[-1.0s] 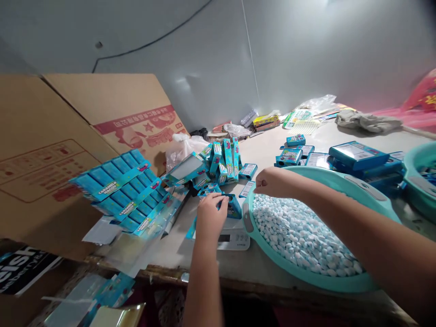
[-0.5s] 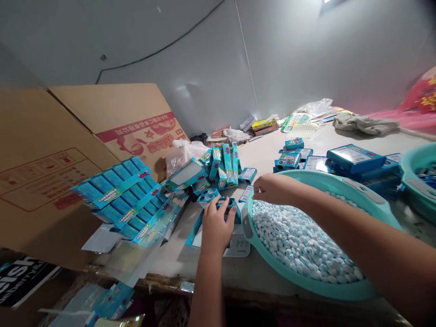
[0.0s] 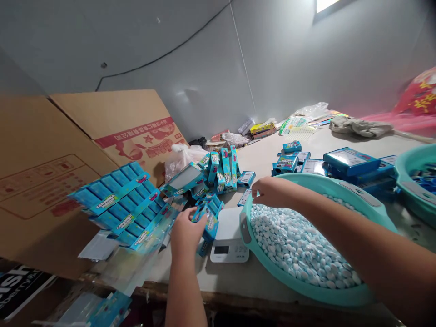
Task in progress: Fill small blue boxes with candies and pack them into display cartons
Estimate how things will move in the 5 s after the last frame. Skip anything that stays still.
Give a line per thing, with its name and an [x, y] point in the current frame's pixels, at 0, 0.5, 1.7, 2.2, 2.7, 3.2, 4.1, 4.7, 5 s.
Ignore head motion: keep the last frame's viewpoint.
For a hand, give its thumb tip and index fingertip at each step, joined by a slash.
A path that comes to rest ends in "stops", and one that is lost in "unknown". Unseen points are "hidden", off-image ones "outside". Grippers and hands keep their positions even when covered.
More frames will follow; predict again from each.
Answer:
small blue candy box: [245, 197] [245, 197] [248, 190] [223, 184] [243, 182] [265, 186] [263, 184] [274, 188] [280, 198]
handful of white and blue candies: hidden hidden hidden hidden hidden hidden hidden [300, 186] [298, 176]
left hand: [204, 213]/[199, 211] [207, 203]/[195, 208] [251, 184]/[247, 184] [227, 184]/[215, 186] [254, 181]/[249, 179] [277, 196]/[269, 187] [270, 194]/[263, 182] [280, 199]/[276, 191] [282, 205]/[285, 190]
right hand: [254, 201]/[254, 198] [255, 202]/[254, 197] [269, 234]/[259, 202] [274, 221]/[271, 202] [259, 195]/[255, 188] [278, 212]/[284, 214] [279, 188]/[279, 199] [300, 166]/[295, 169] [300, 159]/[295, 162]

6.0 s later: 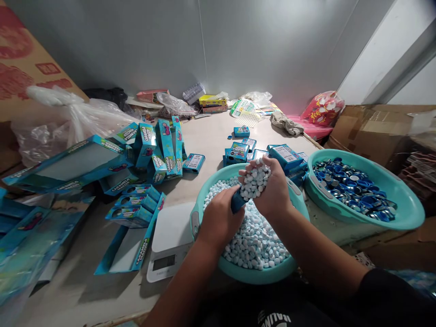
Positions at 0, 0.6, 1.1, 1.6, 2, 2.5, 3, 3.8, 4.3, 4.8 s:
small blue candy box: [238, 200] [242, 205] [238, 201] [237, 201] [236, 200] [234, 203] [234, 201] [234, 193] [232, 192] [232, 189]
handful of white and blue candies: [255, 181] [255, 180] [252, 177] [241, 189] [247, 188] hidden hidden hidden hidden hidden
left hand: [240, 205]/[243, 188] [245, 206]/[247, 193] [245, 202]/[243, 186] [245, 200]/[243, 188] [246, 202]/[240, 186] [243, 204]/[240, 183] [243, 203]/[239, 183] [241, 198]/[232, 182] [242, 197]/[230, 181] [240, 198]/[234, 185]
right hand: [261, 157]/[258, 164] [262, 153]/[254, 162] [258, 153]/[250, 167] [251, 158]/[246, 177] [250, 178]/[248, 184] [240, 191]/[234, 196] [239, 195]/[238, 194] [247, 187]/[244, 186] [241, 227]/[237, 207] [226, 175]/[235, 179]

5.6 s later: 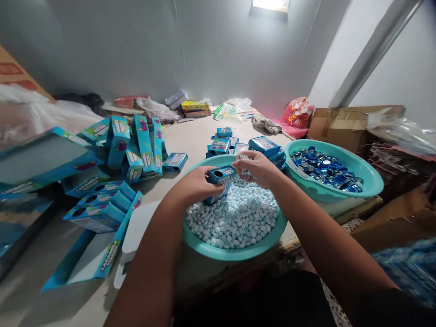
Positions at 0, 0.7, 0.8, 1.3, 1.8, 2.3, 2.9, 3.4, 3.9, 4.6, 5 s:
small blue candy box: [221, 181] [221, 181] [223, 174] [216, 179] [217, 177] [219, 180] [218, 183] [218, 181] [219, 183] [214, 184] [202, 173]
handful of white and blue candies: [245, 167] [211, 158] [211, 159] [211, 165] [214, 165] [209, 166] [211, 162] [208, 155] [212, 160] hidden hidden
left hand: [221, 190]/[220, 181] [221, 190]/[217, 187] [222, 188]/[217, 185] [221, 188]/[217, 185] [219, 186]/[219, 168] [218, 190]/[213, 166] [218, 190]/[215, 164] [217, 191]/[214, 170] [217, 191]/[216, 174] [217, 188]/[212, 173] [214, 180]/[209, 161]
right hand: [226, 168]/[235, 168] [195, 146]/[208, 146] unknown

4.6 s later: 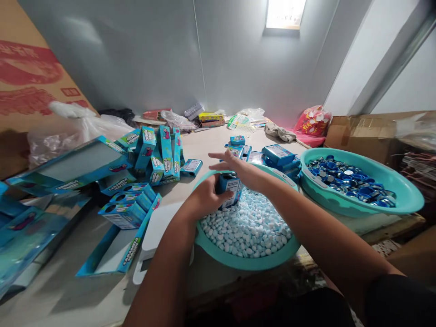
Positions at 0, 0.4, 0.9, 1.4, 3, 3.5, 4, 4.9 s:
small blue candy box: [230, 189] [219, 178] [221, 175] [218, 177] [164, 210] [164, 210] [164, 210] [166, 203]
left hand: [234, 193]/[229, 178] [231, 185]/[227, 166] [231, 184]/[226, 163] [227, 182]/[224, 166] unknown
right hand: [224, 147]/[210, 153] [223, 164]/[226, 170] [231, 161]/[230, 169] [216, 162]/[214, 165] [228, 189]/[228, 187] [232, 199]/[228, 198] [233, 197]/[230, 195] [210, 168]/[208, 181]

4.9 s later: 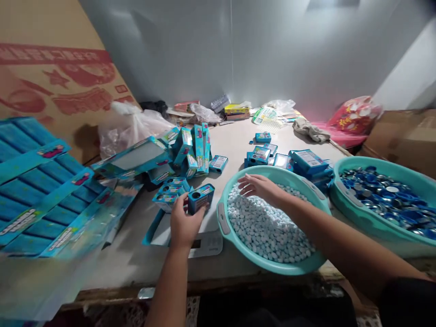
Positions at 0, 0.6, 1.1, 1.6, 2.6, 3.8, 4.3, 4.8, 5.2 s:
small blue candy box: [201, 198] [218, 186] [200, 205] [202, 205] [202, 205] [165, 213] [169, 214] [168, 213] [165, 211]
small blue candy box: [259, 155] [259, 155] [259, 155] [259, 155] [259, 155] [259, 155] [257, 156] [255, 157] [250, 149]
left hand: [206, 202]/[192, 191] [224, 191]/[216, 176] [195, 214]/[173, 199] [148, 234]/[137, 231] [148, 237]/[138, 233] [174, 212]/[169, 204] [180, 217]/[153, 194] [178, 214]/[162, 196] [182, 205]/[143, 191]
right hand: [242, 174]/[238, 184] [253, 163]/[242, 181] [251, 206]/[245, 199] [253, 194]/[252, 194] [255, 193]/[250, 192] [251, 190]/[247, 190] unknown

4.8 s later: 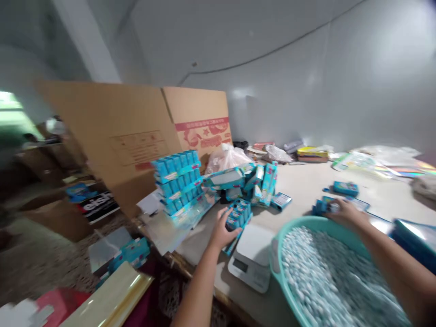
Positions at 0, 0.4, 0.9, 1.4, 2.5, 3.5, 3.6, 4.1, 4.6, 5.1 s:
small blue candy box: [328, 207] [324, 196] [265, 215] [308, 211] [314, 227] [322, 232] [322, 233] [322, 238] stops
handful of white and blue candies: hidden hidden hidden hidden hidden [359, 247] [360, 238] [345, 217] [343, 224] [341, 223]
left hand: [239, 230]/[232, 210] [244, 223]/[226, 201] [271, 219]/[263, 209] [314, 209]/[300, 200] [317, 235]/[311, 220] [320, 243]/[321, 229] [320, 243]/[321, 231] [327, 251]/[324, 240] [329, 254]/[327, 243] [329, 253]/[327, 243]
right hand: [322, 209]/[324, 206] [323, 195]/[320, 194] [294, 216]/[292, 217] [312, 257]/[310, 247] [319, 244]/[316, 256] [353, 227]/[351, 229] [354, 218]/[351, 219] [345, 203]/[343, 204] [344, 204]/[345, 209] [345, 203]/[343, 209]

